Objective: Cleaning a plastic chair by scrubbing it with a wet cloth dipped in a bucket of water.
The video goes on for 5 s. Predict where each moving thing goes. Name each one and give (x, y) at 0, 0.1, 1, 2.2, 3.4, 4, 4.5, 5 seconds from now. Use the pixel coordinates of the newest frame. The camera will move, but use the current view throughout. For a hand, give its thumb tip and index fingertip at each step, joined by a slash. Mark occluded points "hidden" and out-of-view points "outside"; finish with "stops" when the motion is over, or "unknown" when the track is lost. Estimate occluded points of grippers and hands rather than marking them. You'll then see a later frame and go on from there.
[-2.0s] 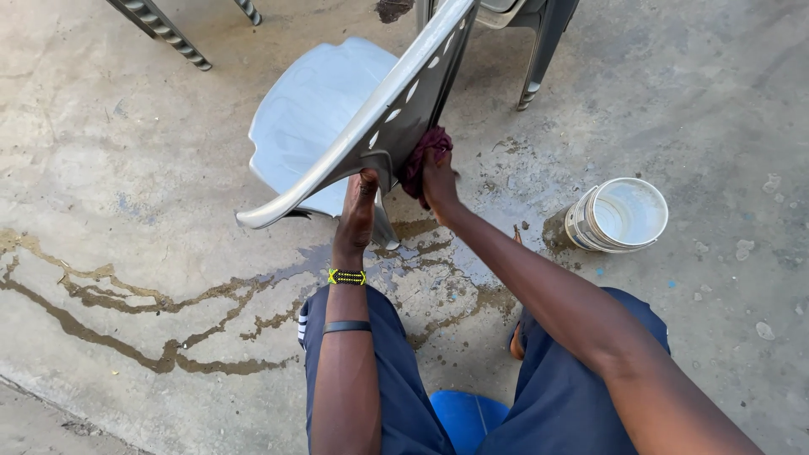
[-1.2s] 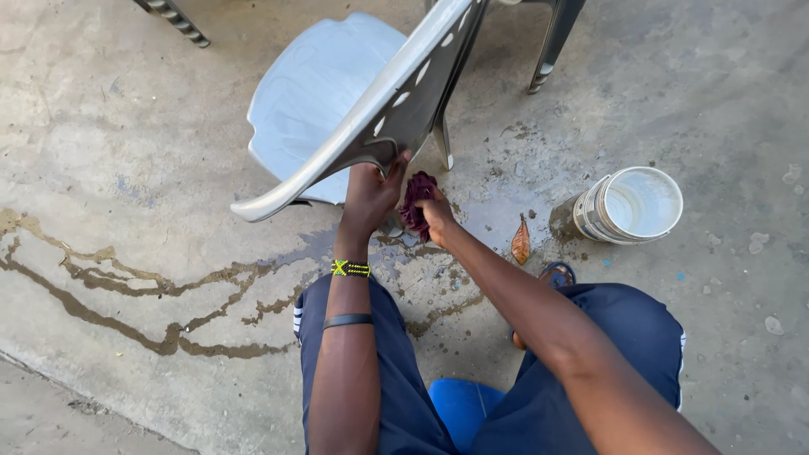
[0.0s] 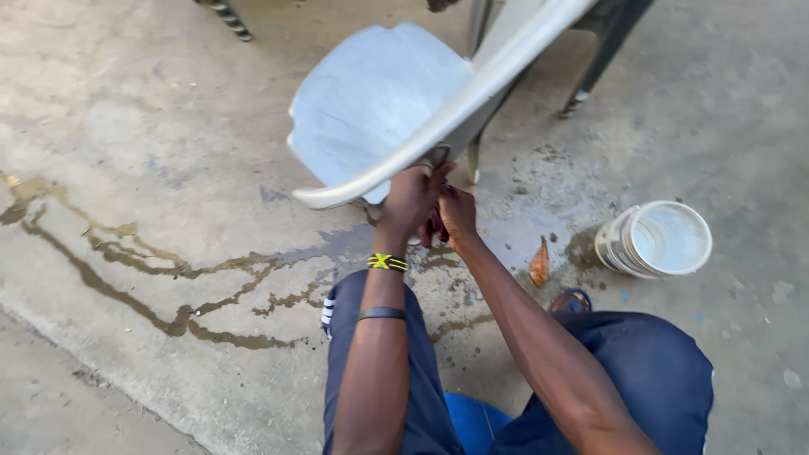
gray plastic chair: (423, 116) (421, 115) (420, 114) (422, 111) (411, 128) (411, 133) (415, 132) (419, 130)
maroon cloth: (432, 224) (430, 227) (472, 172) (448, 192) stops
left hand: (455, 165)/(434, 197) (449, 165)/(436, 193) (438, 161)/(426, 185) (434, 166)/(416, 195) (429, 175)/(411, 200) stops
right hand: (433, 188)/(430, 203) (432, 187)/(425, 198) (472, 160)/(471, 158) (436, 178)/(455, 185) (443, 185)/(458, 178) (448, 211)/(454, 180) (453, 217)/(446, 190) (458, 214)/(453, 189)

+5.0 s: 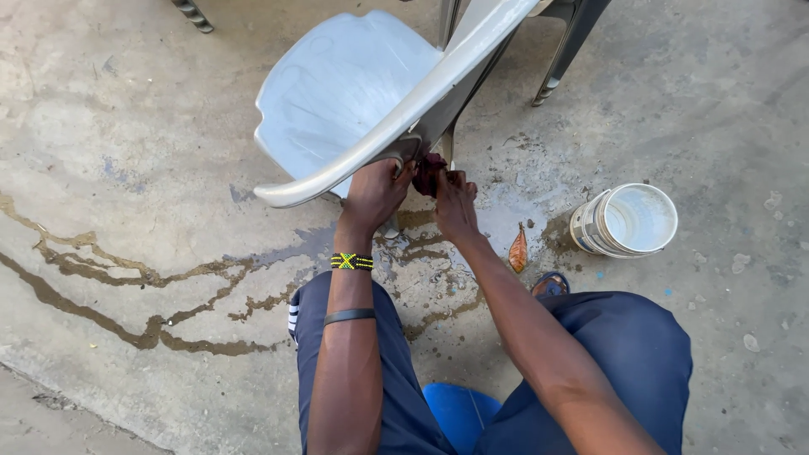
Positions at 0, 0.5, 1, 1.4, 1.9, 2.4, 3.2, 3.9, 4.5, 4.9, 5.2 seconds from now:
gray plastic chair: (394, 111) (388, 112) (393, 109) (392, 111) (393, 112) (393, 110) (398, 108) (404, 99) (418, 104) (356, 131) (354, 128)
maroon cloth: (429, 174) (431, 180) (428, 176) (428, 171) (438, 181) (432, 168) (442, 157) (538, 30) (496, 97) (490, 98) (447, 98)
left hand: (406, 163)/(390, 191) (405, 161)/(385, 188) (405, 157)/(390, 190) (405, 158)/(391, 189) (405, 162)/(391, 190) (406, 159)/(392, 190) (407, 160)/(393, 192) (403, 165)/(386, 178) (405, 168)/(393, 187) (341, 180)/(334, 188) (336, 179)/(329, 179)
right hand: (437, 199)/(431, 174) (445, 180)/(440, 175) (438, 179)/(431, 154) (434, 192)/(420, 160) (451, 173)/(441, 156) (433, 163)/(443, 139) (438, 140)/(449, 130) (543, 28)/(555, 4) (494, 93)/(498, 66) (504, 71)/(506, 69) (434, 88)/(448, 86)

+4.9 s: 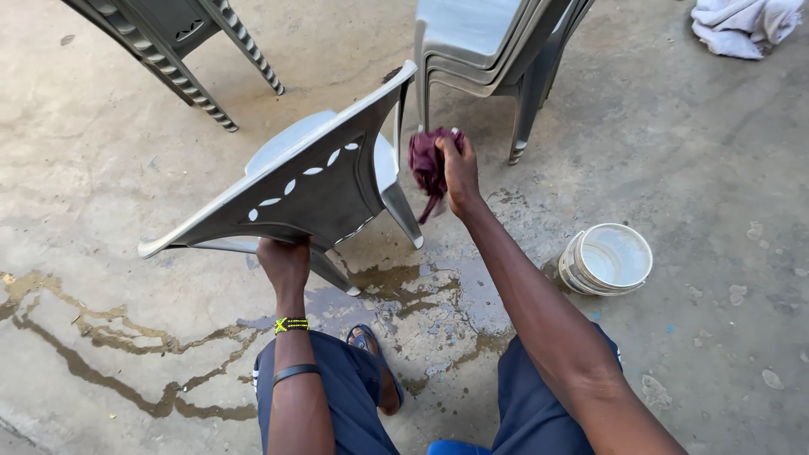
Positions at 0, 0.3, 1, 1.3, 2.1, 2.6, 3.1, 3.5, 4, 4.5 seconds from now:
gray plastic chair: (326, 196) (326, 194) (333, 192) (334, 196) (331, 185) (346, 194) (369, 162) (355, 163) (367, 153) (355, 161)
maroon cloth: (430, 162) (395, 165) (345, 246) (394, 217) (378, 156) (433, 208) (438, 211) (446, 211) (458, 82) outside
left hand: (319, 236)/(313, 243) (316, 236)/(310, 236) (317, 233)/(311, 222) (317, 235)/(312, 219) (333, 229)/(331, 201) (302, 278)/(278, 270) (316, 188)/(272, 199) (243, 175)/(208, 199) (265, 199)/(219, 202) (254, 199)/(225, 225)
right hand: (434, 141)/(441, 139) (381, 158)/(398, 156) (336, 251)/(353, 244) (386, 206)/(395, 199) (366, 169)/(417, 145) (431, 202)/(439, 194) (439, 204)/(453, 184) (440, 203)/(470, 175) (453, 73)/(491, 41) outside

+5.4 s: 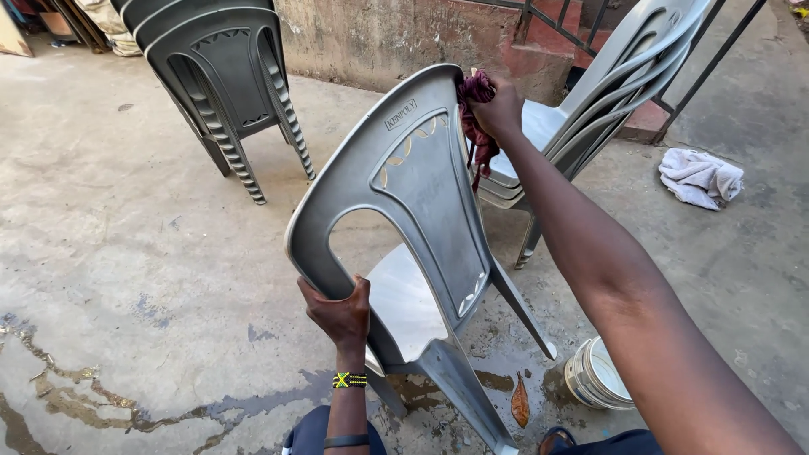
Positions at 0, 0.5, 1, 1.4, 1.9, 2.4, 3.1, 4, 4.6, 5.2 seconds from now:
gray plastic chair: (436, 246) (432, 250) (414, 266) (397, 256) (412, 260) (436, 279) (426, 270) stops
maroon cloth: (477, 107) (482, 104) (396, 217) (484, 326) (472, 330) (417, 364) (499, 296) (489, 326) (455, 339) (458, 339)
left hand: (356, 272)/(327, 286) (356, 269)/(327, 274) (285, 276)/(286, 266) (264, 288)/(285, 264) (283, 280)/(310, 287) (300, 275)/(322, 277) (285, 257)/(302, 273) (287, 260)/(299, 276) (286, 259)/(298, 278) (282, 255)/(308, 267)
right hand: (465, 101)/(474, 82) (481, 98)/(487, 85) (390, 225)/(387, 202) (480, 319)/(488, 295) (474, 327)/(494, 306) (418, 386)/(414, 375) (504, 282)/(515, 276) (481, 303)/(488, 322) (451, 315)/(455, 336) (450, 310)/(463, 330)

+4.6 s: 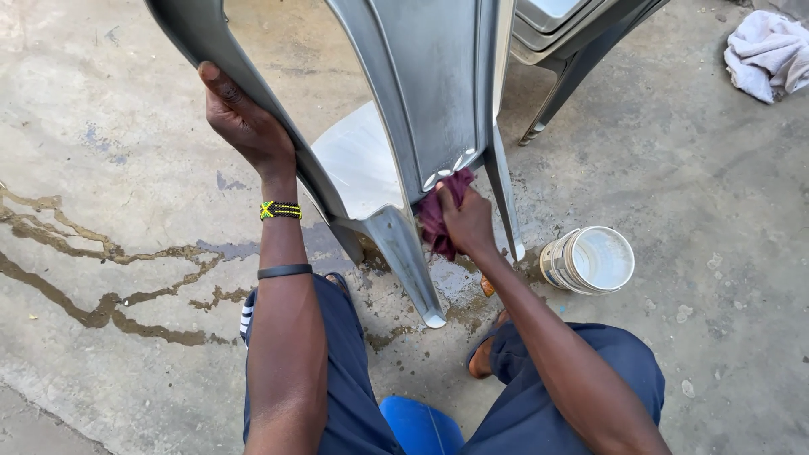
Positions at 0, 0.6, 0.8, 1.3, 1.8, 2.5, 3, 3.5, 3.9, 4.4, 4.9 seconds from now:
gray plastic chair: (423, 126) (416, 122) (419, 120) (425, 122) (418, 117) (416, 111) (433, 111) (422, 98) (420, 106) stops
maroon cloth: (442, 212) (445, 213) (468, 193) (475, 160) (477, 159) (482, 164) (503, 132) (464, 152) (465, 154) (452, 166) (448, 167)
left hand: (210, 75)/(238, 111) (213, 73)/(257, 98) (213, 72)/(254, 98) (216, 73)/(256, 99) (211, 70)/(251, 97) (377, 142)/(338, 110) (434, 132)/(418, 111) (410, 127)/(398, 115) (417, 119)/(405, 109) (416, 115)/(404, 108) (429, 130)/(405, 100)
right hand: (442, 185)/(443, 209) (441, 179)/(452, 204) (467, 160)/(475, 185) (456, 158)/(480, 142) (467, 151)/(494, 123) (463, 152)/(491, 127) (482, 128)/(532, 111) (459, 177)/(478, 132) (461, 181)/(481, 137) (457, 187)/(469, 140) (448, 181)/(466, 140)

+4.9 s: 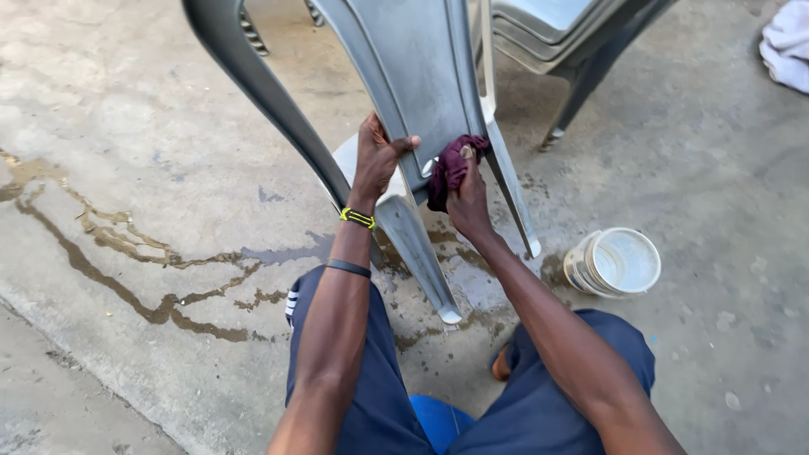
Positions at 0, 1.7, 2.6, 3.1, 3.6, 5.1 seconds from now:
gray plastic chair: (417, 114) (358, 99) (362, 89) stops
maroon cloth: (453, 167) hidden (415, 134) (419, 137) (398, 156) (362, 173)
left hand: (428, 133)/(407, 109) (328, 85)/(347, 100) (329, 88)/(351, 110) (322, 78)/(344, 98) (322, 87)/(338, 103) (318, 77)/(336, 93)

